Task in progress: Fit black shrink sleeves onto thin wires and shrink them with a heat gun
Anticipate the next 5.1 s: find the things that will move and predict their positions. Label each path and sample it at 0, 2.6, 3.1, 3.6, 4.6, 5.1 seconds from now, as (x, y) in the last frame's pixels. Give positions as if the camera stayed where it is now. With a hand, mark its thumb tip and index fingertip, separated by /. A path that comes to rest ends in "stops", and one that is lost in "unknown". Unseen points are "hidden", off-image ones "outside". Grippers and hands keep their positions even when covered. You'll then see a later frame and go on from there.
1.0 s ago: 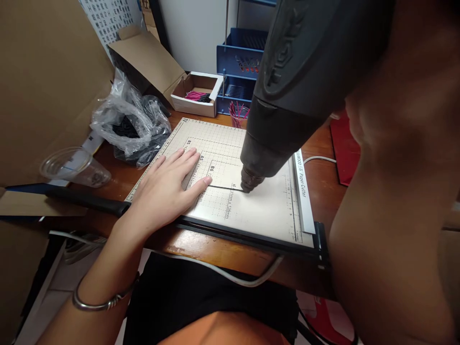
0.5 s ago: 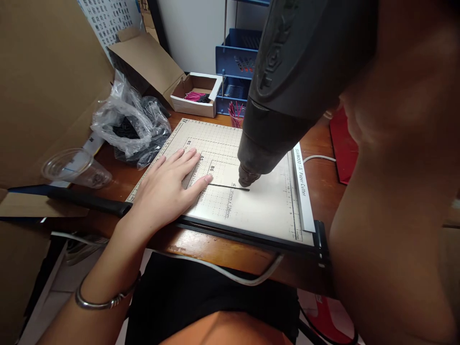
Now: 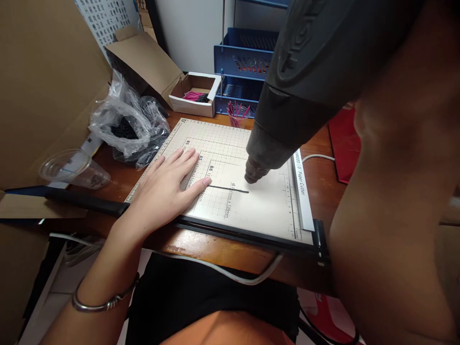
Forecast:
black heat gun: (327, 53) (342, 92) (416, 149) (404, 152) (384, 156) (384, 156)
thin black wire with shrink sleeve: (227, 189) (224, 191) (227, 189) (239, 184) (269, 181) (246, 201)
right hand: outside (372, 123)/(329, 83) (419, 173)/(400, 138) unknown

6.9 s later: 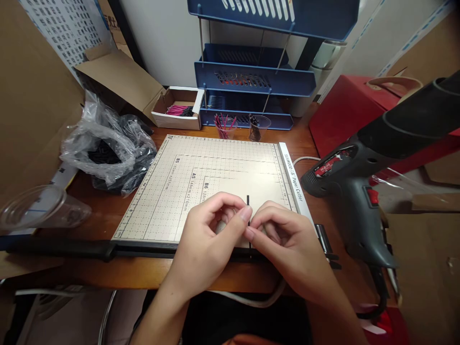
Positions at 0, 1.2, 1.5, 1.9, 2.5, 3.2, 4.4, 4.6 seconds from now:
thin black wire with shrink sleeve: (249, 223) (249, 228) (249, 228) (252, 227) (250, 228) (251, 227) (237, 186) (222, 132)
left hand: (254, 211)/(248, 218) (248, 207)/(246, 218) (247, 207)/(245, 218) (248, 208)/(246, 217) (247, 207)/(246, 217) (246, 208)/(246, 219) (225, 208)/(227, 214) (215, 138)/(219, 147)
right hand: (240, 228)/(246, 238) (240, 239)/(237, 243) (235, 243)/(241, 244) (235, 243)/(248, 239) (238, 238)/(242, 242) (244, 232)/(240, 247) (247, 221)/(243, 218) (242, 219)/(238, 222)

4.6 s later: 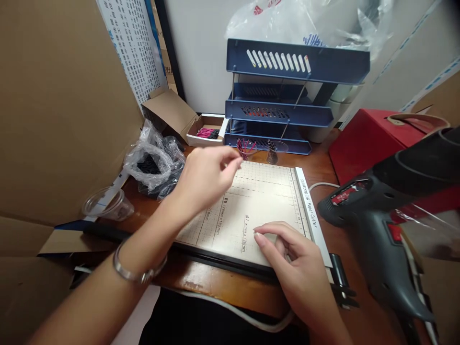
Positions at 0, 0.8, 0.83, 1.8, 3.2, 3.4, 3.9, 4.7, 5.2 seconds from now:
thin black wire with shrink sleeve: (245, 158) (267, 138) (265, 137) hidden hidden hidden hidden hidden hidden
thin black wire with shrink sleeve: hidden hidden hidden hidden (246, 125) (265, 146) (262, 223) (253, 213) (255, 210)
left hand: (239, 162)/(241, 170) (263, 130)/(261, 131) (261, 129)/(258, 131) (231, 141)/(231, 142) (242, 123)/(244, 126) (257, 139)/(260, 143) (251, 210)/(250, 216) (265, 207)/(259, 210) (274, 212)/(269, 224)
right hand: (256, 235)/(252, 237) (258, 228)/(255, 241) (258, 228)/(255, 241) (256, 229)/(254, 243) (257, 231)/(254, 241) (261, 228)/(256, 224) (274, 220)/(272, 230) (265, 226)/(255, 229) (267, 224)/(258, 231)

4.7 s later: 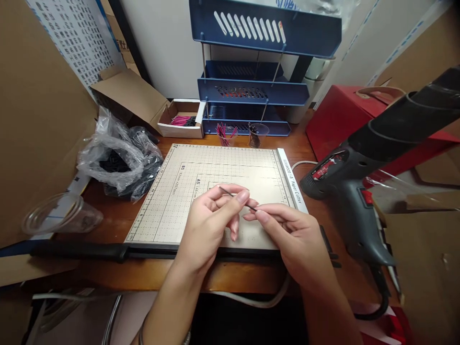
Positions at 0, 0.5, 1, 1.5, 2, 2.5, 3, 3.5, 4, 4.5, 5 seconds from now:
left hand: (251, 191)/(246, 196) (261, 196)/(257, 208) (259, 200)/(252, 210) (260, 204)/(255, 215) (258, 205)/(257, 213) (256, 205)/(259, 215) (260, 208)/(260, 214) (261, 208)/(259, 210) (255, 202)/(257, 209) (244, 195)/(250, 201) (237, 190)/(244, 198)
right hand: (253, 211)/(243, 216) (255, 209)/(246, 218) (243, 215)/(239, 212) (244, 219)/(242, 223) (245, 218)/(245, 233) (249, 214)/(247, 230) (248, 214)/(245, 231) (247, 214)/(244, 227) (247, 217)/(247, 231) (247, 218)/(248, 234) (246, 222)/(247, 239)

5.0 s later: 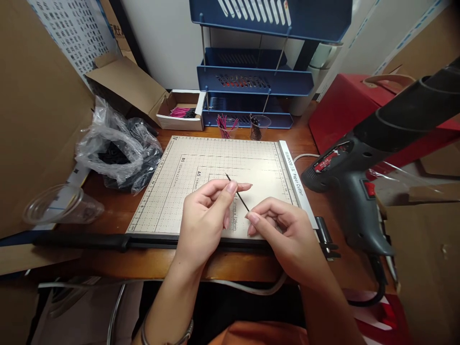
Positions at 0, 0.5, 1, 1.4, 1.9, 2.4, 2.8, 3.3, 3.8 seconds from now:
thin black wire with shrink sleeve: (239, 196) (243, 194) (244, 192) (240, 192) (237, 196) (238, 198) (235, 199) (235, 195) (234, 186)
left hand: (238, 180)/(245, 189) (232, 181)/(246, 186) (237, 181)/(240, 173) (220, 181)/(232, 184) (230, 177)/(235, 191) (230, 176)/(235, 190) (227, 176)/(233, 190) (235, 178)/(243, 198) (251, 185)/(248, 206)

